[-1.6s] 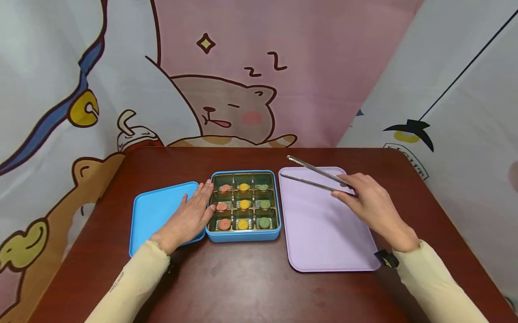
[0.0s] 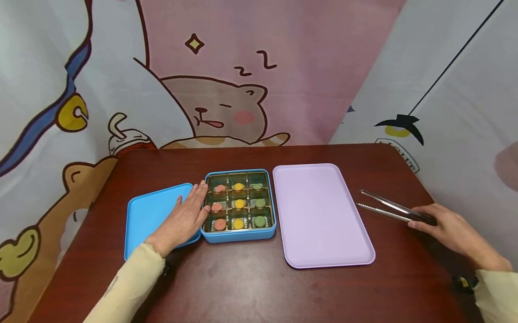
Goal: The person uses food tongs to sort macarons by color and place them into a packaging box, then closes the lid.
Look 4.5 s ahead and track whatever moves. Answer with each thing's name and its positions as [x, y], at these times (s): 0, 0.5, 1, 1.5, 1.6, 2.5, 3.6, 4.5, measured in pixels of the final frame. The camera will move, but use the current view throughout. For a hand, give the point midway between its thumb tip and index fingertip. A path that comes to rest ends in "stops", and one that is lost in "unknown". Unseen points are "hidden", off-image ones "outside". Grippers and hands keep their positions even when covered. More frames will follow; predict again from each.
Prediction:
metal food tongs: [404, 214] [406, 223] stops
right hand: [417, 219] [416, 227] [404, 211] [344, 209] [333, 210] [278, 226] [275, 229] [276, 230]

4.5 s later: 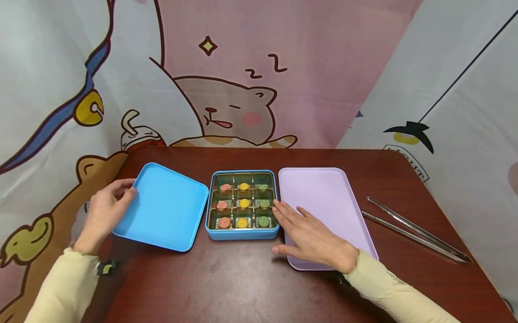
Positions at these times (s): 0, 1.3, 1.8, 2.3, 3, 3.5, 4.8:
blue square box lid: [162, 207] [203, 158] [232, 150] [240, 149] [246, 146] [241, 154] [242, 189]
left hand: [139, 184] [168, 140] [200, 133] [209, 133] [205, 142] [199, 155] [211, 190]
right hand: [279, 231] [275, 195] [283, 160] [286, 146] [295, 144] [292, 155] [288, 194]

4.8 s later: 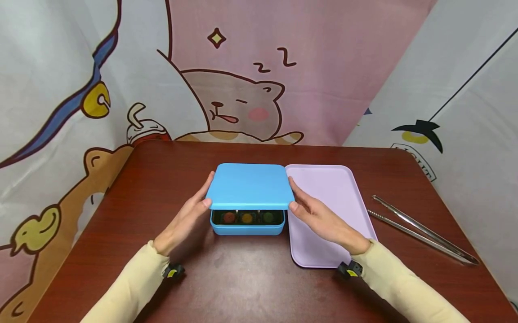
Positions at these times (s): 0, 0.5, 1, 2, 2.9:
blue square box lid: [250, 186] [250, 190] [250, 193] stops
left hand: [217, 185] [222, 195] [224, 201] [224, 203] [224, 207]
right hand: [295, 191] [292, 202] [289, 207] [286, 209] [284, 212]

